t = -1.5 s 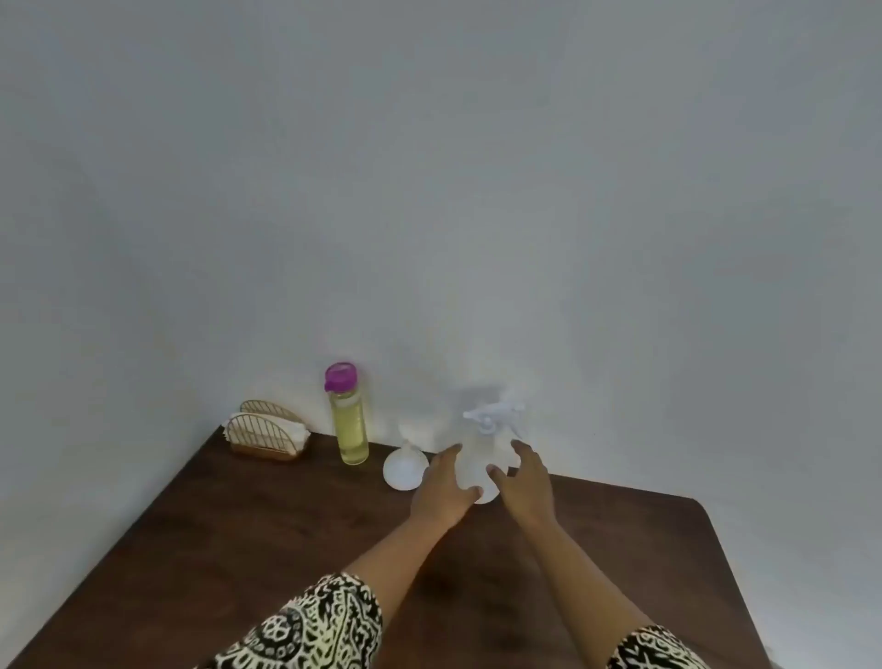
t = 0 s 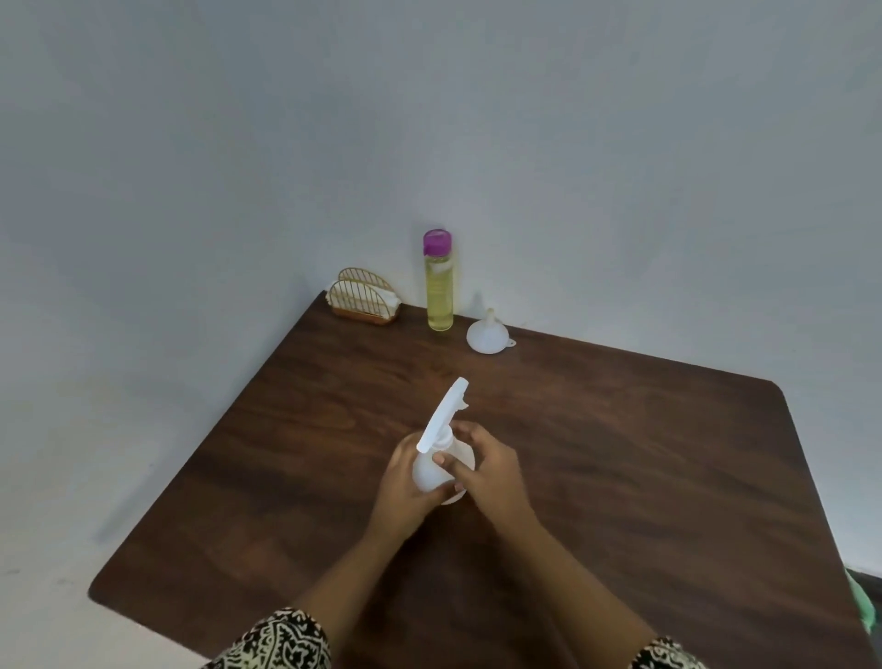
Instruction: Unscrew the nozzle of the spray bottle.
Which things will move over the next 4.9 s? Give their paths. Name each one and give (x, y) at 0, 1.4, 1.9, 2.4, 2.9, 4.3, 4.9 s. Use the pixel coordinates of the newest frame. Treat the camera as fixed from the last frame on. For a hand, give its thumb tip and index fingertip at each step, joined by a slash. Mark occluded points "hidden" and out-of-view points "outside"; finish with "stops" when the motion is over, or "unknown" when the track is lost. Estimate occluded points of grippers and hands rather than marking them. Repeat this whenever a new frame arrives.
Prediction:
white spray nozzle with tube: (444, 417) (439, 409) (438, 408) (438, 406) (433, 408) (418, 318) (406, 264)
right hand: (435, 452)/(442, 426) (416, 436)/(446, 422) (430, 435)/(456, 413) (430, 447)/(441, 405) (429, 438)/(433, 404) (404, 354)/(431, 330) (392, 299)/(424, 277)

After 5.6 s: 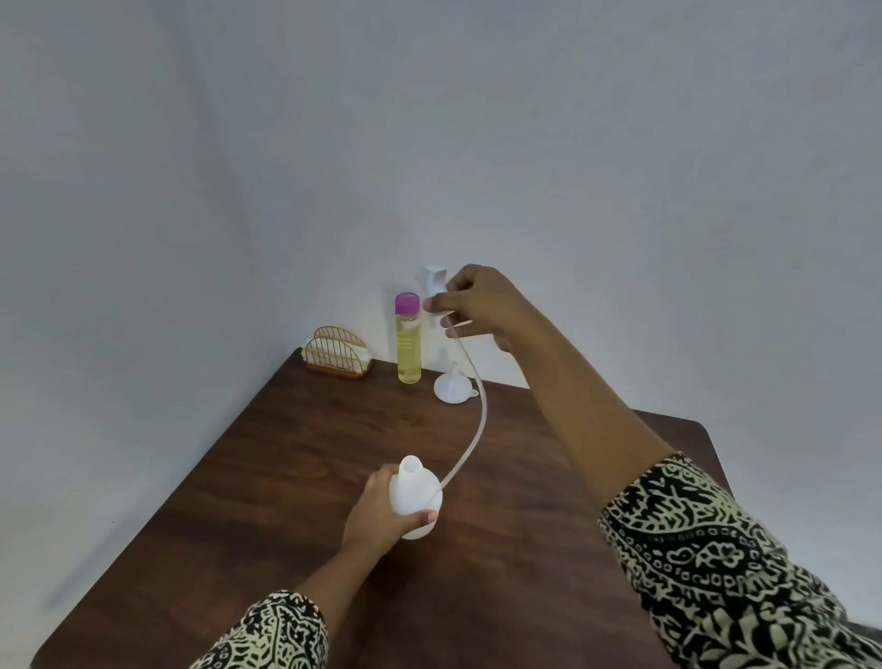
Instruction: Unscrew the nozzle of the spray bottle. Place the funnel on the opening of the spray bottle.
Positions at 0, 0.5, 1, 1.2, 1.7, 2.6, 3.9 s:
white spray nozzle with tube: (437, 288) (505, 436) (490, 471) (490, 478) (491, 488) stops
white plastic funnel: (453, 386) (453, 386) (453, 386) (453, 386) (453, 386) (443, 390) (413, 364)
left hand: (436, 513)/(402, 470) (435, 513)/(400, 473) (435, 514)/(397, 472) (434, 514)/(397, 473) (433, 515)/(397, 472) (400, 468)/(358, 430) (389, 376)/(403, 382)
right hand: (426, 308)/(451, 295) (500, 446)/(506, 447) (494, 485)/(496, 485) (495, 489)/(498, 491) (498, 499)/(506, 504) (414, 377)/(439, 351) (437, 376)/(438, 370)

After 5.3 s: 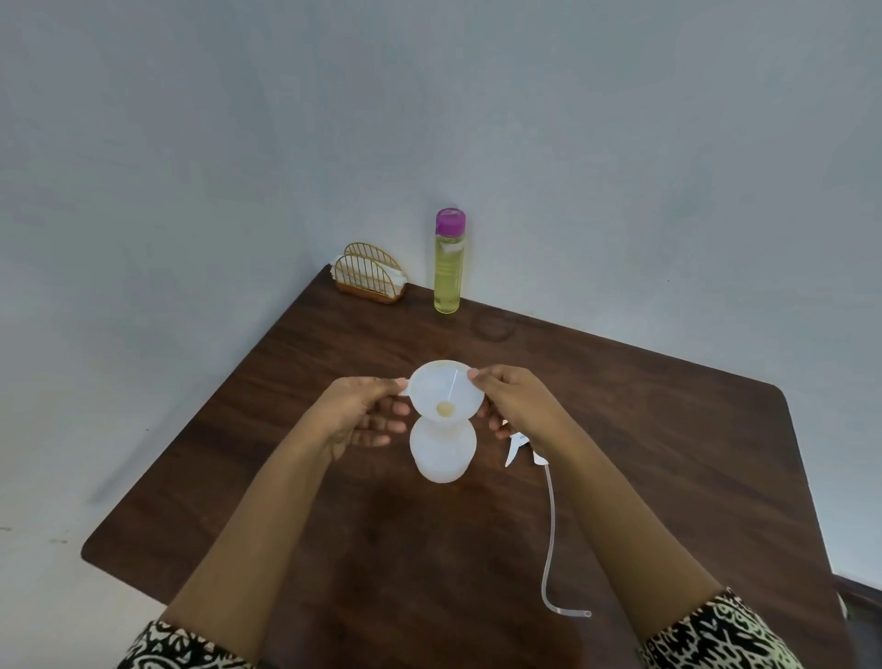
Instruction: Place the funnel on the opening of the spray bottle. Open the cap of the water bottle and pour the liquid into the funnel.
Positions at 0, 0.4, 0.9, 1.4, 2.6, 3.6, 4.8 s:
clear bottle of yellow liquid: (448, 273) (448, 273) (448, 272) (415, 240) (327, 549) (346, 550) (427, 536)
purple bottle cap: (451, 222) (451, 222) (450, 222) (417, 129) (251, 504) (287, 530) (437, 505)
left hand: (405, 379)/(408, 396) (423, 247)/(416, 240) (459, 241)/(457, 213) (438, 155)/(428, 127) (336, 543)/(326, 482) (386, 560)/(357, 516) (484, 547)/(451, 503)
right hand: (474, 368)/(464, 383) (473, 285)/(482, 278) (431, 262)/(456, 249) (391, 225)/(418, 183) (215, 529)/(227, 435) (233, 505)/(356, 488) (420, 521)/(419, 460)

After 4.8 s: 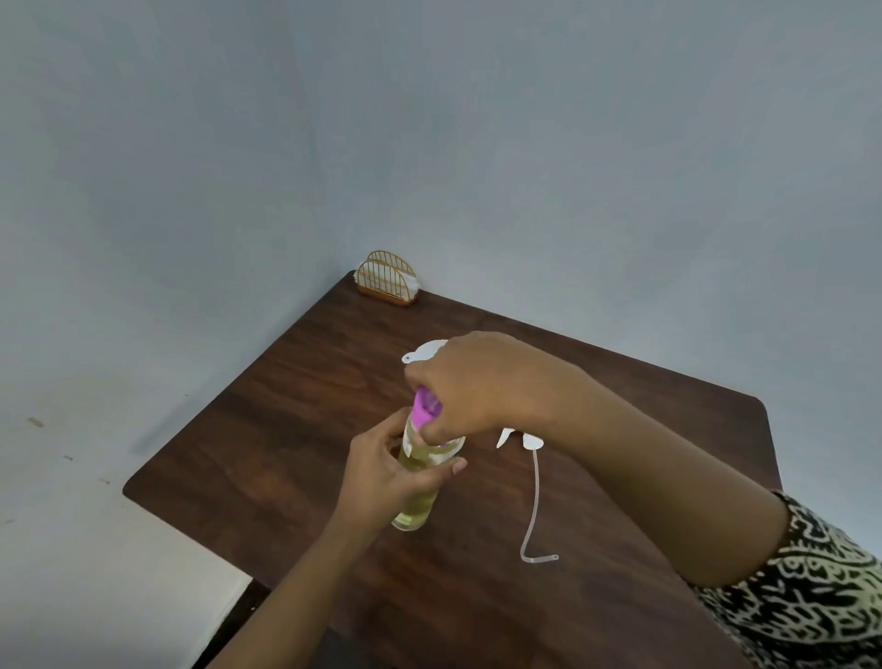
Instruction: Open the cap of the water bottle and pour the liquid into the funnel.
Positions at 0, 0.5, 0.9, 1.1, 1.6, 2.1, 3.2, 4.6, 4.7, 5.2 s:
white plastic funnel: (429, 352) (429, 352) (429, 352) (429, 352) (429, 352) (429, 352) (429, 352) (449, 365) stops
clear bottle of yellow liquid: (420, 475) (427, 456) (422, 456) (429, 456) (452, 458) (467, 468) (532, 410) (525, 404) (527, 403) (518, 396)
purple bottle cap: (426, 407) (485, 370) (525, 448) (547, 462) (582, 496) (585, 497) (577, 491) stops
left hand: (464, 465)/(441, 433) (466, 461)/(446, 425) (458, 462)/(437, 421) (468, 465)/(444, 420) (492, 467)/(465, 417) (508, 478)/(479, 430) (398, 357)/(399, 358) (417, 357)/(417, 361) stops
right hand: (413, 427)/(416, 390) (473, 409)/(460, 349) (515, 478)/(513, 434) (530, 486)/(542, 449) (567, 508)/(588, 481) (569, 514)/(601, 471) (505, 440)/(523, 386) (504, 418)/(526, 384) (509, 417)/(528, 387) (513, 419)/(526, 380)

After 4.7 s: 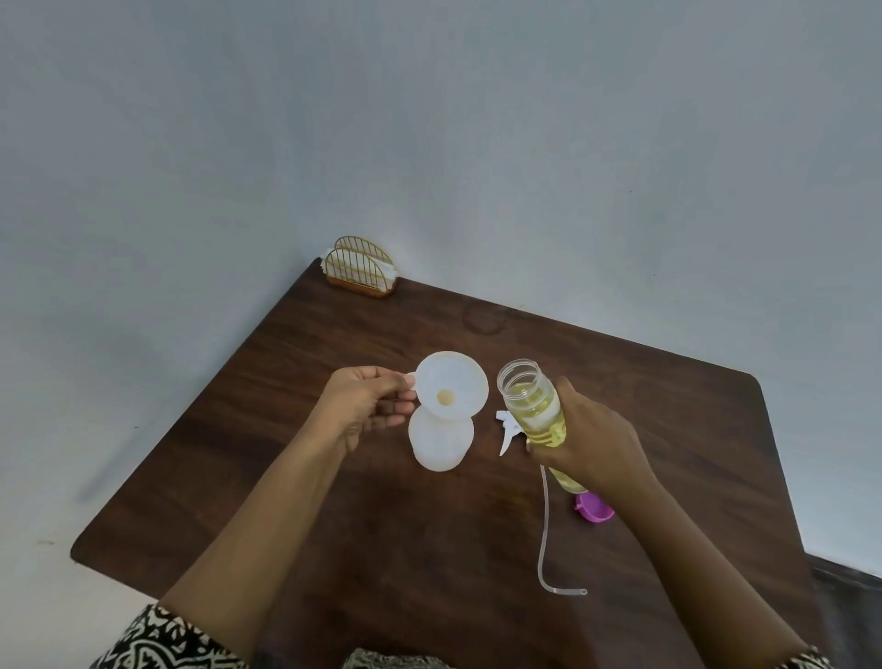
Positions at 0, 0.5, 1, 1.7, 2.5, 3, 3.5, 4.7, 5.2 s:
clear bottle of yellow liquid: (542, 422) (529, 412) (528, 412) (527, 401) stops
right hand: (523, 440)/(541, 403) (525, 439)/(535, 392) (520, 439)/(534, 390) (529, 431)/(537, 375) (533, 425)/(532, 373) (535, 426)/(527, 363) stops

